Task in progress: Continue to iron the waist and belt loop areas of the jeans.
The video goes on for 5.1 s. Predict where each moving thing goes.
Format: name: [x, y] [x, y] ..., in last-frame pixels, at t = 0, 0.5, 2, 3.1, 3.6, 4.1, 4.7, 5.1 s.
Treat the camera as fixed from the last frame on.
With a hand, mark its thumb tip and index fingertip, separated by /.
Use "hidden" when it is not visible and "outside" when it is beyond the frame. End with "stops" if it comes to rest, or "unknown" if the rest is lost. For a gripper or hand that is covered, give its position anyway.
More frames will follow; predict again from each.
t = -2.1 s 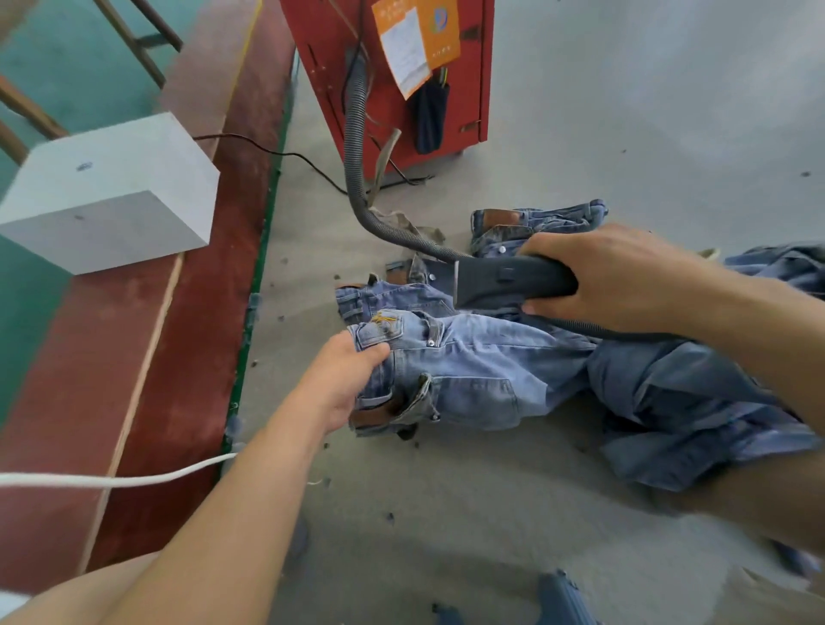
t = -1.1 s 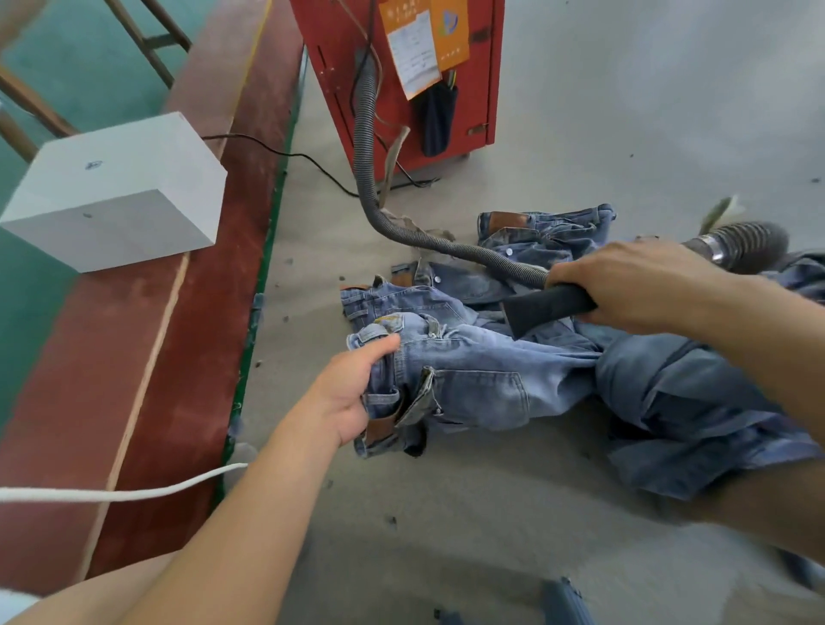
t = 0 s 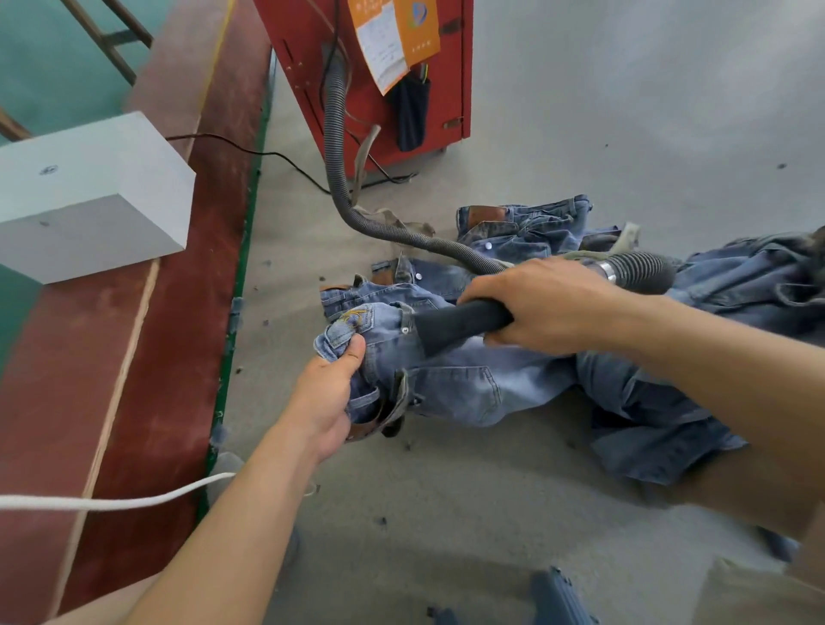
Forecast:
black handheld nozzle with grey hose: [467, 322] [505, 281] [511, 328] [500, 309] [503, 308] [495, 297] [513, 284] [512, 288]
blue jeans with camouflage waist trim: [432, 371] [448, 410] [441, 396] [442, 386] [448, 384] [456, 387] [459, 372] [464, 374]
left hand: [363, 337]/[381, 332] [393, 365]/[407, 376] [391, 326]/[411, 322] [420, 335]/[423, 320] [425, 350]/[438, 337] [441, 374]/[460, 370] [424, 373]/[432, 382] [423, 375]/[437, 383]
right hand: [485, 331]/[463, 310] [517, 304]/[498, 267] [516, 353]/[517, 325] [487, 336]/[516, 331] [498, 333]/[525, 328] [484, 322]/[511, 321] [504, 305]/[528, 306] [504, 315]/[528, 310]

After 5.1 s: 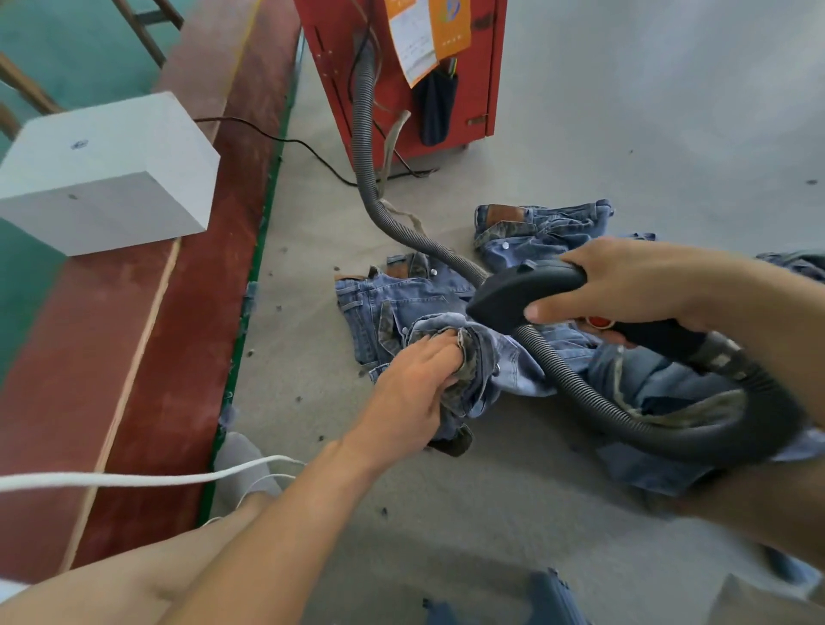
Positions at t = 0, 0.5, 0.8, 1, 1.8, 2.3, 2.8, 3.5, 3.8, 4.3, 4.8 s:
black handheld nozzle with grey hose: [535, 287] [547, 317] [525, 265] [532, 276] [497, 325] [500, 296] [531, 261] [514, 299] [521, 341] [504, 306] [497, 353]
blue jeans with camouflage waist trim: [480, 370] [481, 383] [467, 376] [460, 383] [461, 403] [463, 392] [459, 407] [451, 398] [459, 404] [459, 416] [444, 418]
left hand: [438, 369]/[453, 377] [436, 380]/[460, 375] [418, 352]/[439, 349] [387, 354]/[406, 345] [396, 344]/[431, 340] [404, 331]/[434, 325] [396, 376]/[370, 409] [444, 446]/[435, 445] [434, 422]/[428, 384] [425, 398]/[435, 398] [383, 399]/[395, 435]
right hand: [525, 314]/[549, 310] [549, 352]/[543, 328] [519, 295]/[536, 285] [531, 305]/[547, 292] [499, 349]/[514, 339] [499, 323]/[515, 317] [522, 289]/[552, 284] [510, 326]/[524, 314] [521, 368]/[521, 350] [503, 332]/[523, 326] [492, 378]/[522, 355]

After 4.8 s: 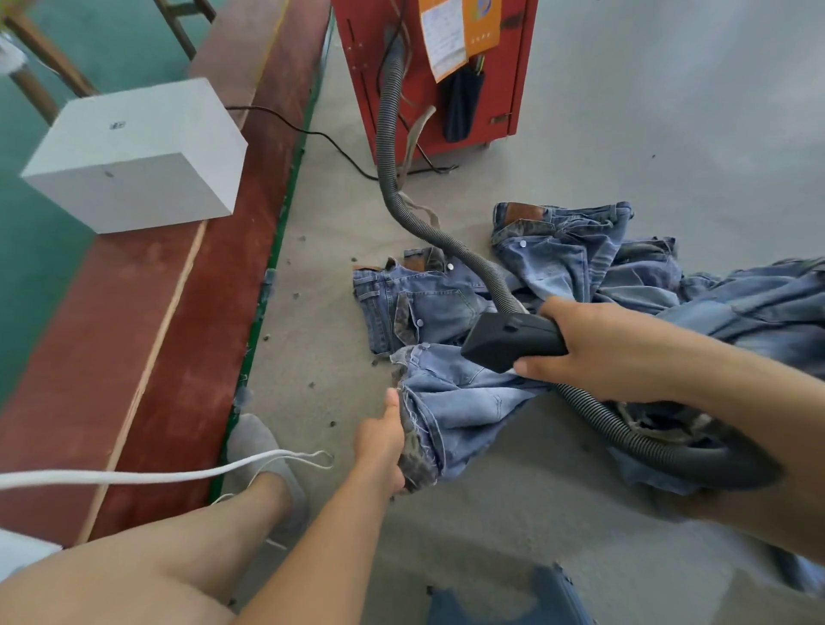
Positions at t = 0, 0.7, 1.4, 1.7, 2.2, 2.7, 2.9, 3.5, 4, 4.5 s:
black handheld nozzle with grey hose: [518, 338] [521, 368] [527, 359] [520, 336] [509, 313] [514, 301] [525, 330] [525, 307] [532, 297] [546, 301]
blue jeans with camouflage waist trim: [458, 406] [454, 389] [456, 360] [464, 367] [482, 372] [488, 372] [478, 376] stops
left hand: [399, 384]/[409, 421] [426, 361]/[429, 337] [419, 325]/[422, 322] [433, 330]/[448, 322] [448, 340]/[465, 325] [451, 346]/[468, 331] [438, 320]/[469, 329] [439, 340]/[459, 332] [449, 347]/[473, 343] [447, 346]/[467, 347]
right hand: [513, 361]/[543, 341] [519, 392]/[545, 365] [524, 380]/[544, 360] [514, 359]/[536, 345] [501, 332]/[526, 326] [509, 309]/[532, 323] [520, 344]/[546, 351] [515, 315]/[536, 329] [524, 300]/[539, 311] [538, 309]/[549, 321]

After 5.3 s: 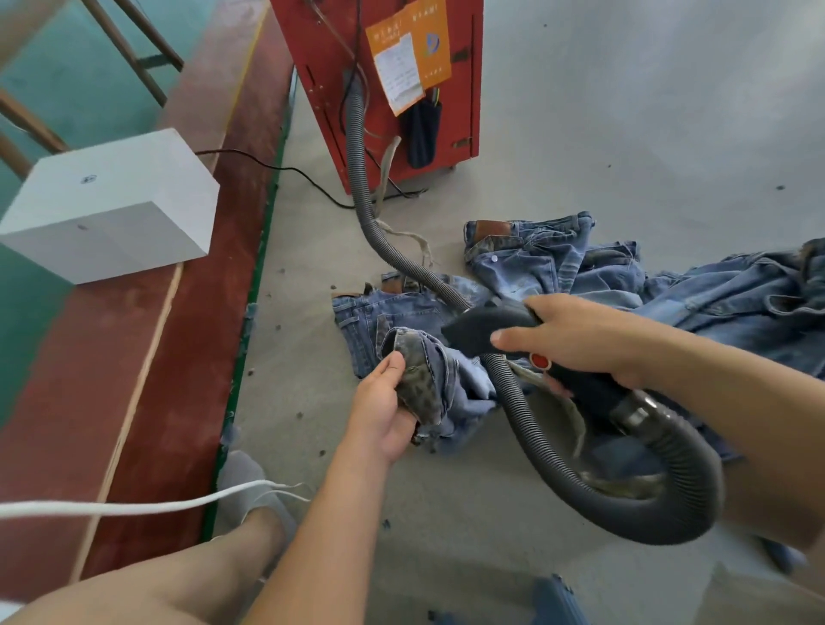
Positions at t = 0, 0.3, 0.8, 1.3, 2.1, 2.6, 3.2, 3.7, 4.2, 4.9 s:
black handheld nozzle with grey hose: [498, 322] [488, 314] [498, 302] [516, 297] [514, 298] [532, 290] [518, 299] [487, 338] [530, 332] [496, 348]
blue jeans with camouflage waist trim: [451, 387] [456, 390] [455, 382] [453, 383] [457, 377] [461, 364] [465, 369] [466, 389] [428, 381] [428, 375]
left hand: [402, 356]/[424, 350] [416, 360]/[438, 357] [415, 352]/[443, 352] [413, 350]/[437, 348] [485, 336]/[487, 362] [474, 355]/[493, 357] [461, 360]/[479, 334] [424, 320]/[478, 332] [365, 323]/[403, 334] [366, 308]/[413, 306]
right hand: [491, 338]/[515, 343] [476, 327]/[499, 335] [491, 308]/[509, 321] [487, 318]/[510, 337] [513, 352]/[517, 345] [530, 336]/[533, 325] [517, 322]/[538, 334] [489, 362]/[508, 359] [539, 355]/[538, 330] [502, 371]/[493, 339]

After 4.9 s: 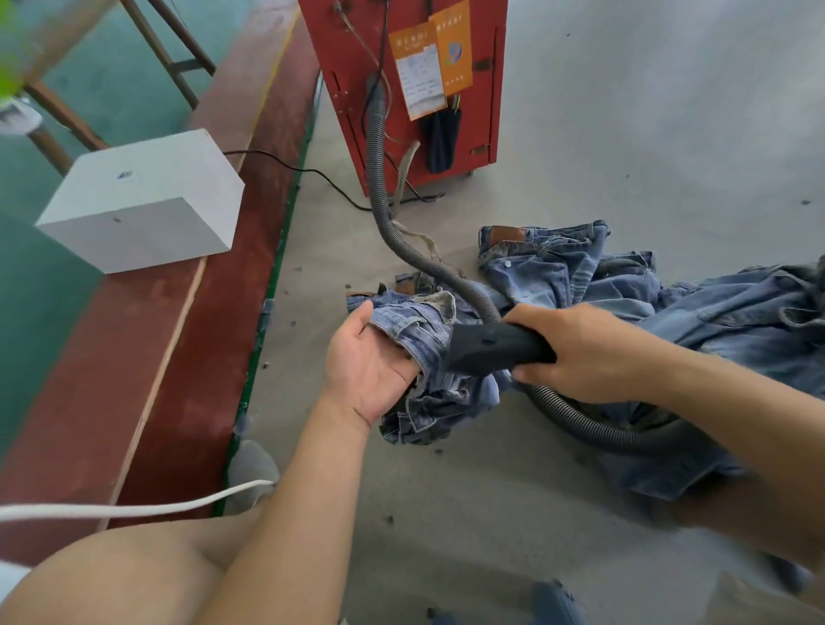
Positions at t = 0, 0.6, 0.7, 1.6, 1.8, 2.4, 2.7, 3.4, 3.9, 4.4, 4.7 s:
black handheld nozzle with grey hose: [503, 347] [503, 324] [480, 340] [504, 223] [530, 196] [524, 290] [514, 284] [529, 345] [510, 357] [543, 371] [516, 333]
blue jeans with camouflage waist trim: [436, 371] [441, 372] [459, 378] [463, 329] [469, 333] [469, 367] [468, 362] [453, 383] [448, 406] [436, 385] [440, 391]
left hand: [378, 304]/[424, 305] [380, 314]/[445, 318] [387, 317]/[459, 321] [424, 390]/[435, 358] [423, 403]/[421, 406] [445, 363]/[450, 343] [445, 379]/[451, 344] [402, 382]/[412, 359] [413, 347]/[452, 373] [394, 361]/[420, 356] [398, 370]/[432, 360]
right hand: [508, 368]/[501, 337] [500, 344]/[521, 333] [480, 358]/[499, 345] [484, 271]/[507, 246] [506, 243]/[528, 220] [525, 322]/[533, 308] [511, 305]/[529, 307] [548, 363]/[547, 350] [520, 377]/[525, 368] [560, 393]/[554, 375] [524, 356]/[527, 343]

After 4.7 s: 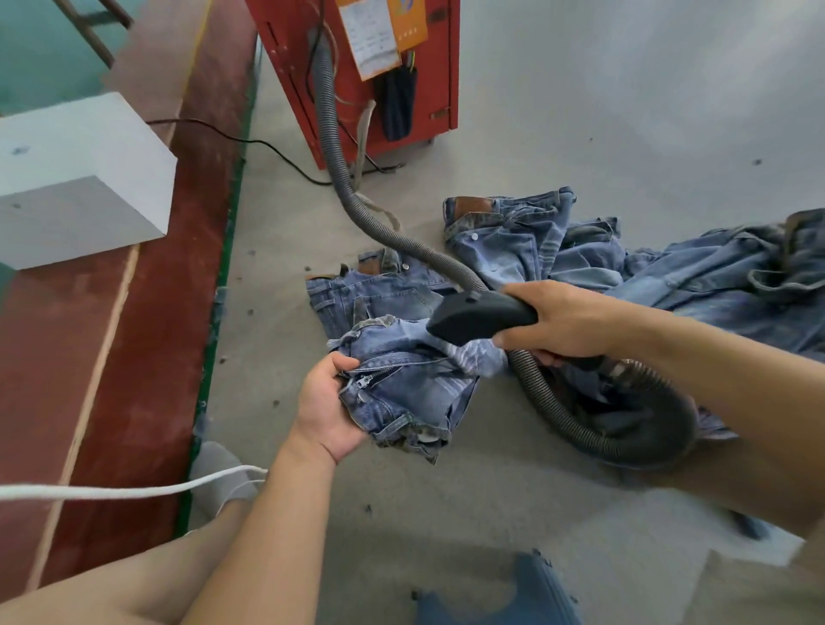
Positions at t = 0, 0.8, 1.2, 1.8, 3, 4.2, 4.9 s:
black handheld nozzle with grey hose: [487, 314] [507, 265] [502, 257] [500, 344] [465, 295] [497, 235] [520, 201]
blue jeans with camouflage waist trim: [410, 380] [440, 383] [441, 393] [446, 387] [436, 371] [456, 344] [460, 337]
left hand: [363, 361]/[400, 347] [423, 358]/[424, 359] [461, 377]/[448, 369] [436, 323]/[453, 332] [436, 395]/[455, 344] [427, 267]/[456, 272] [434, 273]/[456, 271]
right hand: [496, 338]/[499, 324] [505, 299]/[525, 298] [509, 288]/[528, 282] [511, 364]/[519, 349] [462, 340]/[482, 323] [489, 247]/[517, 259] [489, 224]/[518, 233]

